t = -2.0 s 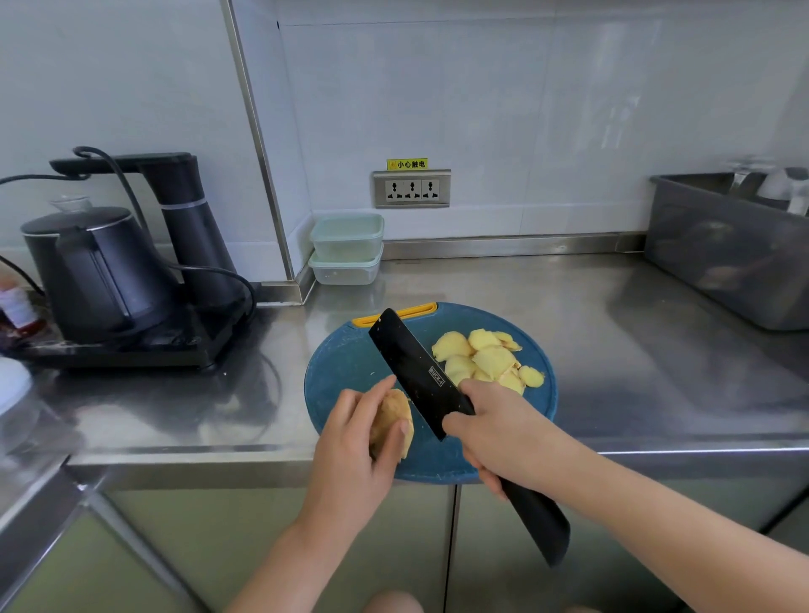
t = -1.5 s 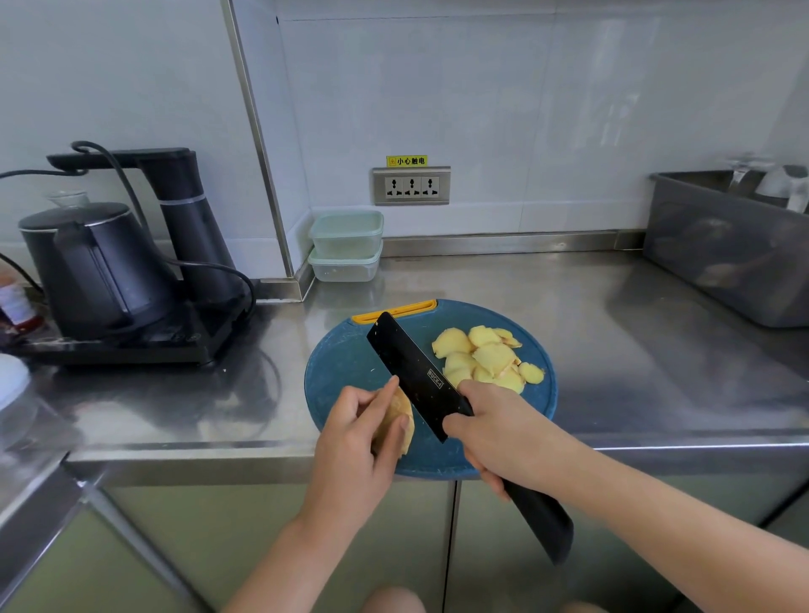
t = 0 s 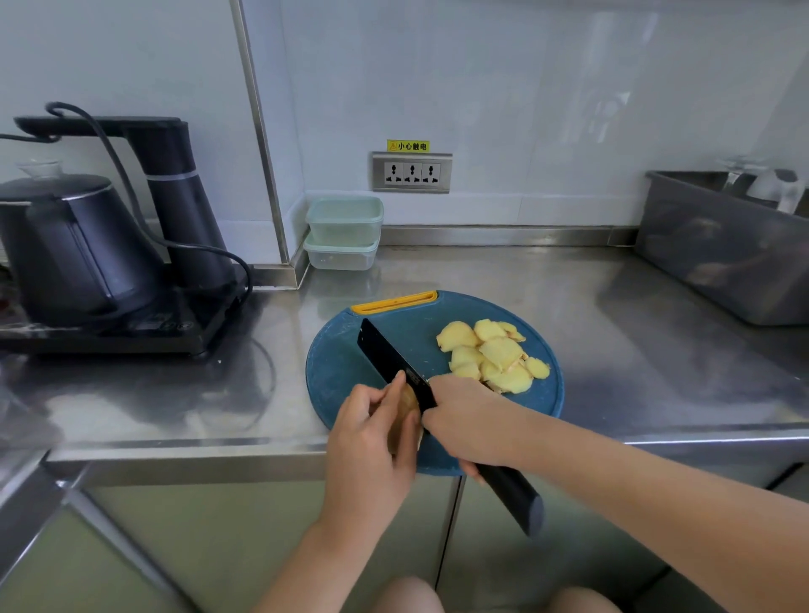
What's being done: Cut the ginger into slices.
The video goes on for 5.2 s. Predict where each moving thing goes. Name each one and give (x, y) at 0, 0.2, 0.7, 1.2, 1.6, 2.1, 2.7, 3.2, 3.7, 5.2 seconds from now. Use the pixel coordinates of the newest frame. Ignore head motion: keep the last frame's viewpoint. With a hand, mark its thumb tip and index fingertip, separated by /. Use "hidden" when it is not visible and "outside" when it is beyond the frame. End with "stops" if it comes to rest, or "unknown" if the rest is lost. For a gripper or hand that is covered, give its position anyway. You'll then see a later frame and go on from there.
black kitchen knife: (435, 412) (439, 409) (486, 393) (467, 416) (464, 416) (459, 416) (463, 412) (451, 418) (430, 412) (459, 420)
left hand: (412, 411)/(405, 372) (413, 410)/(406, 370) (411, 422)/(407, 380) (411, 422)/(403, 379) (410, 424)/(408, 380) (409, 422)/(409, 378) (410, 423)/(410, 382) (411, 424)/(414, 387) (408, 424)/(408, 386) (412, 422)/(407, 380)
right hand: (438, 413)/(435, 421) (442, 416)/(435, 419) (482, 392)/(476, 391) (461, 418)/(470, 427) (456, 414)/(462, 425) (452, 412)/(456, 422) (446, 393)/(459, 418) (438, 398)/(442, 427) (423, 391)/(440, 417) (446, 399)/(453, 425)

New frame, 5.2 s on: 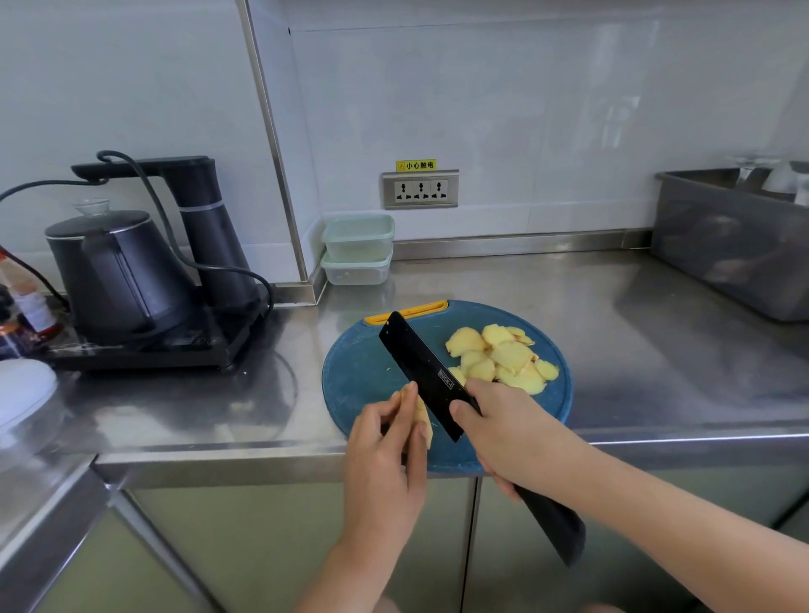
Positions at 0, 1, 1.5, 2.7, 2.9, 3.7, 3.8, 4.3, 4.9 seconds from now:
black kitchen knife: (465, 420) (457, 416) (451, 416) (435, 414) (420, 396) (479, 370) (470, 378) (462, 403) (462, 401)
left hand: (420, 422)/(416, 383) (420, 423)/(413, 385) (419, 424)/(415, 385) (415, 420)/(406, 384) (415, 413)/(405, 384) (435, 426)/(413, 381) (438, 422)/(412, 380) (430, 434)/(410, 373) (431, 430)/(407, 371)
right hand: (452, 399)/(459, 425) (445, 398)/(457, 425) (444, 400)/(454, 425) (433, 415)/(438, 420) (415, 386)/(421, 412) (466, 358)/(477, 381) (458, 362)/(470, 390) (452, 385)/(467, 415) (451, 394)/(468, 413)

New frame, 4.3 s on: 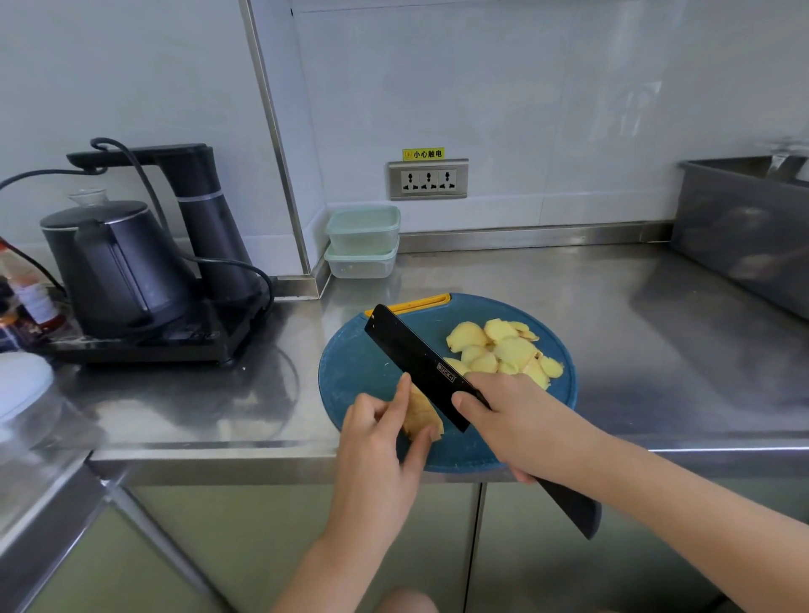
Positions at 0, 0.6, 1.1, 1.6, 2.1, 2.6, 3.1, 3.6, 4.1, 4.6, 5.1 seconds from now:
black kitchen knife: (466, 407) (466, 403) (452, 390) (463, 387) (462, 390) (426, 387) (491, 388) (475, 390) (470, 396) (465, 392) (454, 397)
left hand: (433, 437)/(412, 373) (433, 433)/(409, 370) (428, 428)/(407, 375) (426, 427)/(410, 372) (426, 433)/(411, 376) (426, 428)/(408, 377) (422, 423)/(411, 376) (417, 425)/(409, 378) (418, 427)/(414, 381) (417, 424)/(414, 380) (414, 419)/(414, 381)
right hand: (455, 387)/(471, 419) (455, 396)/(472, 417) (440, 386)/(460, 403) (450, 383)/(473, 397) (452, 387)/(476, 403) (410, 373)/(438, 393) (478, 384)/(491, 399) (461, 380)/(482, 402) (459, 388)/(471, 409) (451, 387)/(470, 403) (440, 394)/(465, 412)

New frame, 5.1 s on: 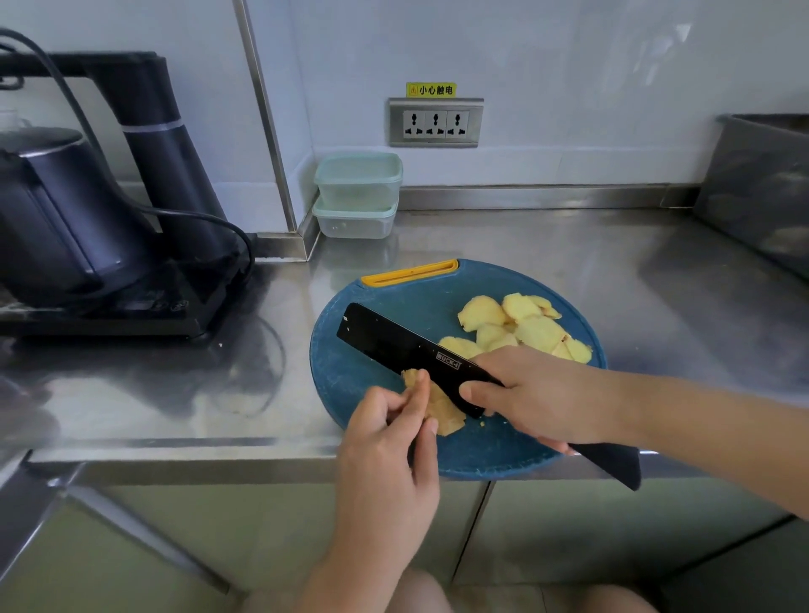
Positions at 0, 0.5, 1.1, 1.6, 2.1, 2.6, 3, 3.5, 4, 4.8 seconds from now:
black kitchen knife: (475, 387) (476, 395) (499, 406) (464, 371) (507, 365) (490, 397) (488, 391) (460, 383) (486, 405) (483, 382)
left hand: (431, 415)/(428, 367) (417, 416)/(418, 366) (412, 409)/(411, 361) (412, 409)/(410, 364) (413, 408)/(413, 374) (410, 416)/(412, 370) (410, 421)/(416, 371) (409, 417)/(414, 372) (410, 411)/(415, 370) (416, 405)/(415, 366)
right hand: (459, 383)/(488, 405) (467, 389)/(490, 410) (477, 397)/(503, 423) (449, 355)/(473, 379) (492, 362)/(501, 381) (481, 389)/(489, 408) (474, 393)/(489, 409) (444, 381)/(466, 397) (470, 403)/(488, 414) (463, 382)/(485, 390)

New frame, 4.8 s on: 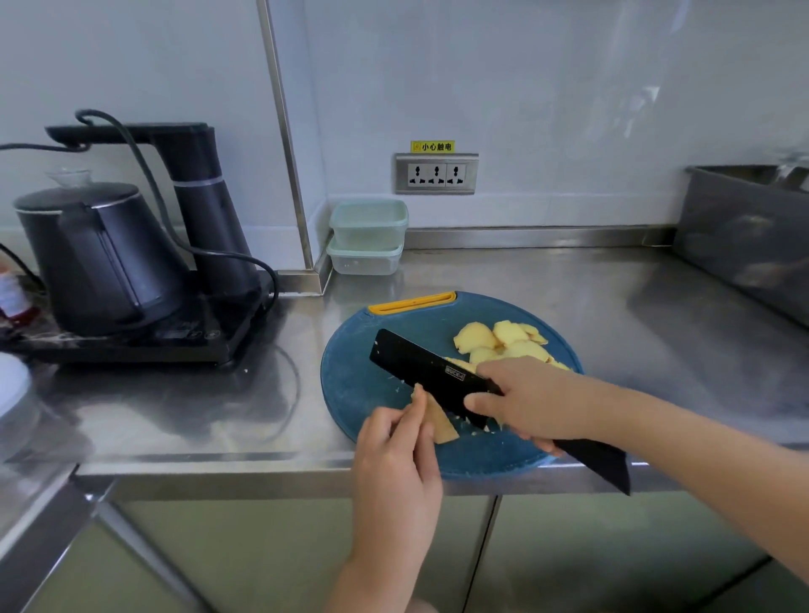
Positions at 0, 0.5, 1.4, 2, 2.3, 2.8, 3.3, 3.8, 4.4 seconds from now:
black kitchen knife: (485, 401) (498, 405) (491, 416) (482, 421) (490, 430) (500, 411) (513, 380) (492, 419) (490, 419)
left hand: (426, 422)/(424, 387) (428, 429)/(426, 389) (426, 434)/(429, 391) (423, 427)/(424, 389) (428, 429)/(425, 392) (427, 430)/(423, 395) (425, 430)/(425, 410) (424, 431)/(425, 408) (423, 432)/(425, 398)
right hand: (468, 401)/(487, 408) (481, 394)/(497, 416) (476, 410)/(486, 423) (470, 419)/(488, 435) (473, 423)/(493, 439) (483, 403)/(498, 417) (498, 375)/(506, 392) (477, 412)/(487, 428) (474, 410)/(486, 429)

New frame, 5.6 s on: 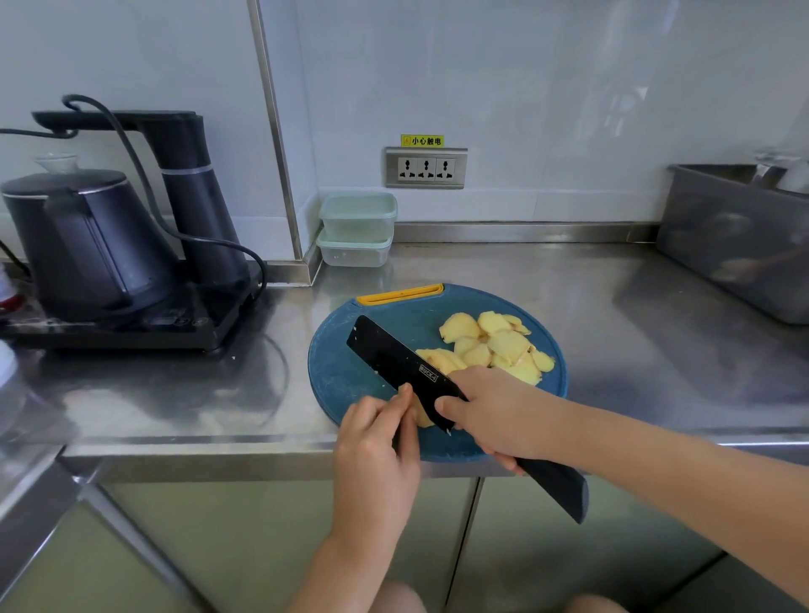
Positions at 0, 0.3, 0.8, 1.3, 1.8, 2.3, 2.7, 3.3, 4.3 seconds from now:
black kitchen knife: (453, 404) (462, 415) (481, 401) (467, 406) (467, 410) (465, 411) (445, 409) (484, 398) (461, 418)
left hand: (408, 414)/(408, 385) (407, 413)/(409, 386) (412, 417)/(412, 402) (410, 417)/(407, 420) stops
right hand: (440, 400)/(458, 418) (446, 410)/(465, 426) (462, 393)/(479, 408) (452, 400)/(468, 417) (452, 406)/(468, 422) (452, 409)/(470, 430) (438, 408)/(446, 424) (474, 398)/(472, 402) (455, 419)/(453, 426)

